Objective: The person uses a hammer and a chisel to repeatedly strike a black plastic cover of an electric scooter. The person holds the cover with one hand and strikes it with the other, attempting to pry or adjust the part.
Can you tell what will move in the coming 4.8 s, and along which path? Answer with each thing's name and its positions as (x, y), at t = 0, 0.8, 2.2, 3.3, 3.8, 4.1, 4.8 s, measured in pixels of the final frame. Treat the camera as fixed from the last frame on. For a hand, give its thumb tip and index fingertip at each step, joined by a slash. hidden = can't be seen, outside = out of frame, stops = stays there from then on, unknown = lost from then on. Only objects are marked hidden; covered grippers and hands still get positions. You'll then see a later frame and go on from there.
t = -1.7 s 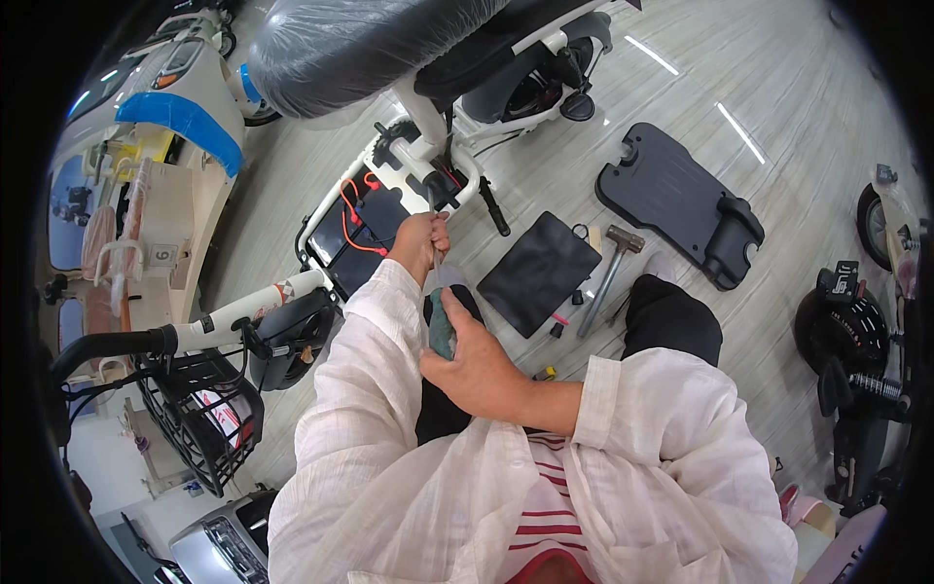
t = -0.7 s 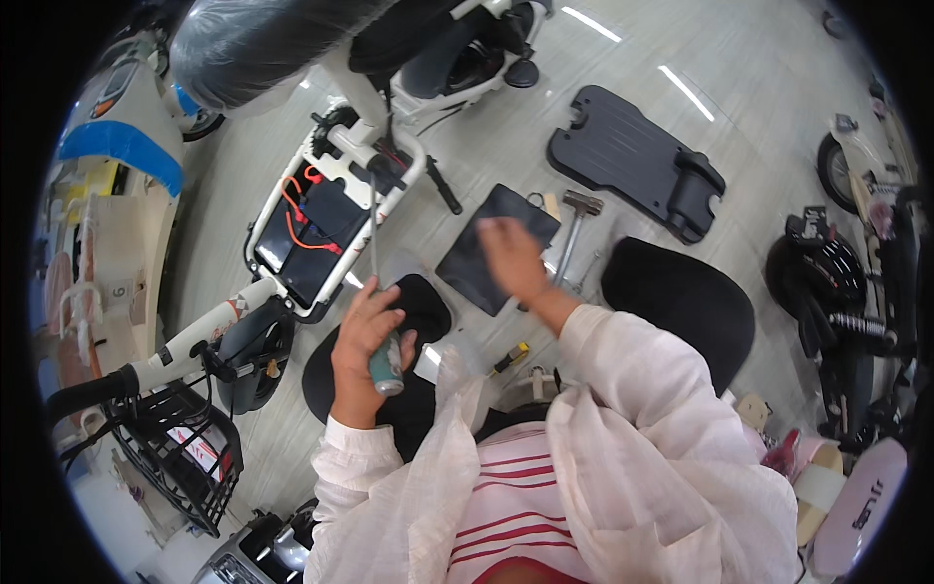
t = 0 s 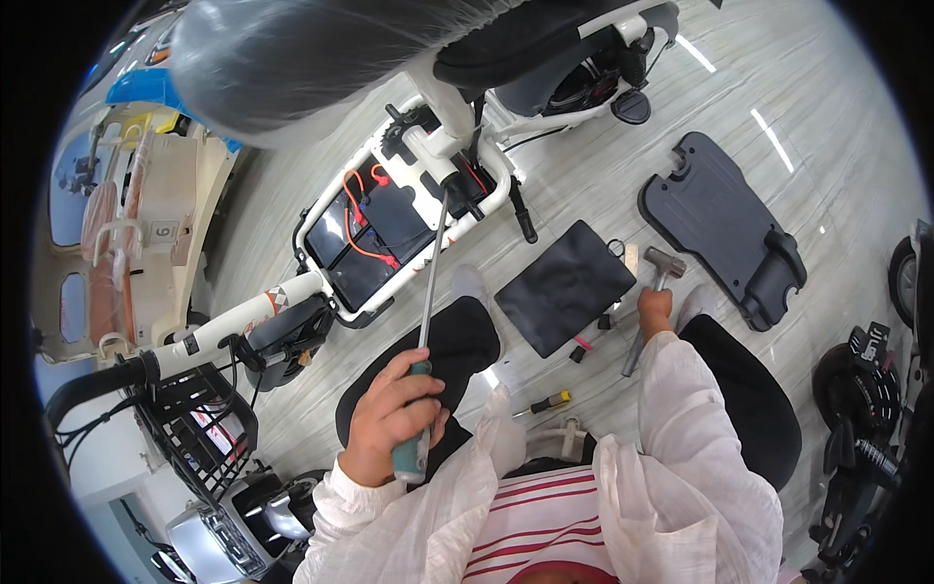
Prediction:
long green-handled screwdriver: (422, 358) (405, 362) (419, 374) (600, 204) (598, 200) (593, 202) (605, 183)
rusty metal hammer: (654, 296) (467, 557) (663, 463) (709, 220) (706, 216) (702, 218) (741, 247)
left hand: (444, 407)/(436, 406) (430, 382)/(419, 380) (459, 389)/(440, 387) (676, 228)/(681, 202) (672, 223)/(678, 197) (667, 224)/(673, 199) (667, 203)/(674, 176)
right hand: (644, 285)/(652, 293) (471, 560)/(501, 528) (590, 471)/(622, 448) (701, 207)/(697, 218) (697, 202)/(694, 213) (694, 204)/(691, 217) (750, 218)/(743, 234)

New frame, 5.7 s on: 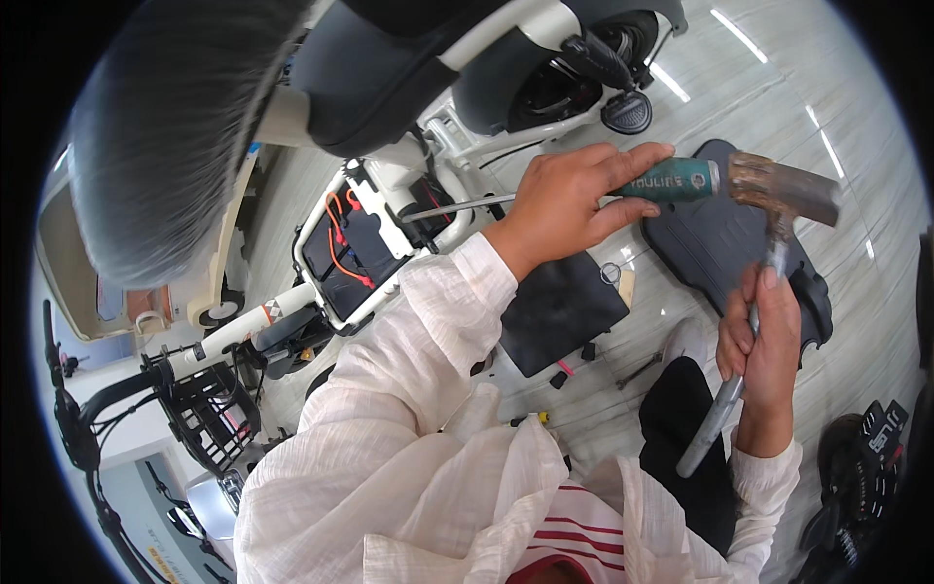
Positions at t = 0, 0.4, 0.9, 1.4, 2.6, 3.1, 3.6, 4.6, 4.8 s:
long green-handled screwdriver: (562, 191) (477, 220) (373, 287) (250, 349) (314, 385) (299, 357) (338, 378) (428, 419) (402, 371)
rusty metal hammer: (769, 277) (804, 336) (576, 512) (371, 550) (414, 539) (349, 536) (592, 371) (634, 349) (619, 361)
left hand: (645, 217)/(666, 150) (576, 244)/(593, 147) (451, 308)/(406, 240) (280, 349)/(234, 335) (349, 392)/(300, 393) (330, 361)/(289, 363) (322, 422)/(305, 400) (465, 450)/(486, 443) (467, 415)/(477, 392)
right hand: (774, 268)/(748, 293) (764, 353)/(743, 341) (539, 522)/(578, 483) (368, 536)/(367, 508) (413, 541)/(415, 529) (367, 532)/(362, 538) (584, 389)/(587, 387) (601, 348)/(616, 352) (481, 390)/(516, 351)

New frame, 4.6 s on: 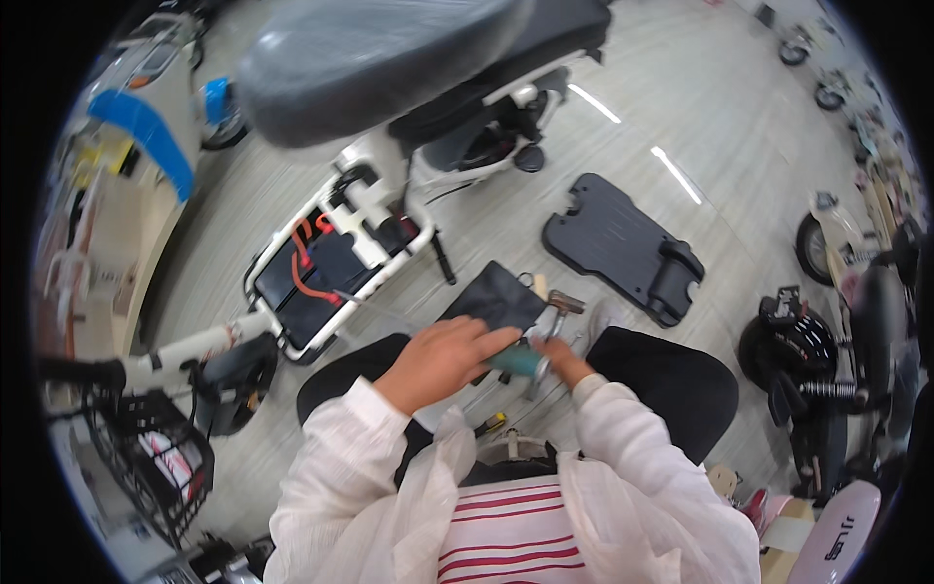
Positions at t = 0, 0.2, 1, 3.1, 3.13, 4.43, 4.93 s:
long green-handled screwdriver: (452, 345) (402, 340) (622, 142) (615, 136) (614, 138) (456, 333) (447, 329)
left hand: (486, 368)/(509, 334) (468, 359)/(475, 330) (351, 228)/(353, 236) (375, 229)/(364, 248) (376, 228)/(364, 249) (405, 276)/(409, 275) (402, 271)/(406, 270)
right hand: (528, 336)/(539, 343) (490, 303)/(488, 305) (549, 171)/(560, 187) (572, 181)/(576, 201) (571, 183)/(575, 202) (476, 377)/(492, 388) (464, 372)/(479, 377)

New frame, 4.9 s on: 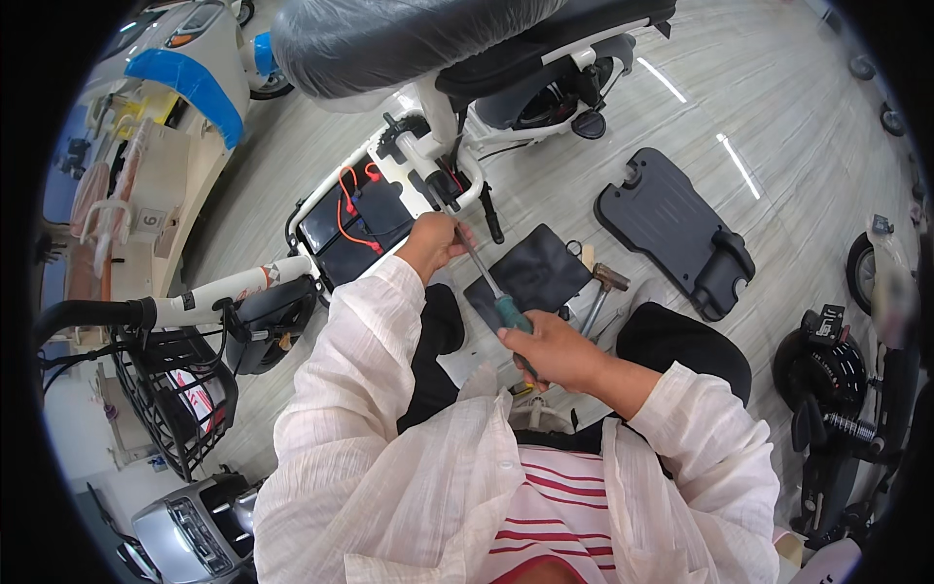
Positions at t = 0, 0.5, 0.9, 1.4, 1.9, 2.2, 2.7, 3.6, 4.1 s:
long green-handled screwdriver: (493, 286) (494, 286) (489, 259) (474, 280) (428, 273) (425, 277) (410, 285) (403, 279) (389, 277)
rusty metal hammer: (598, 302) (598, 302) (598, 302) (598, 302) (599, 315) (606, 318) (578, 248) (463, 412) (445, 407)
left hand: (455, 220)/(460, 219) (457, 215)/(462, 214) (485, 280)/(495, 209) (487, 346)/(517, 313) (469, 332)/(458, 322) (463, 338)/(456, 327) (443, 313)/(426, 306) (423, 299)/(410, 294) (405, 292)/(391, 289)
right hand: (502, 335)/(516, 342) (514, 344)/(524, 296) (502, 303)/(525, 283) (555, 255)/(540, 266) (589, 315)/(599, 321) (593, 313)/(604, 318) (551, 248)/(568, 269) (457, 451)/(488, 411) (443, 451)/(482, 412)

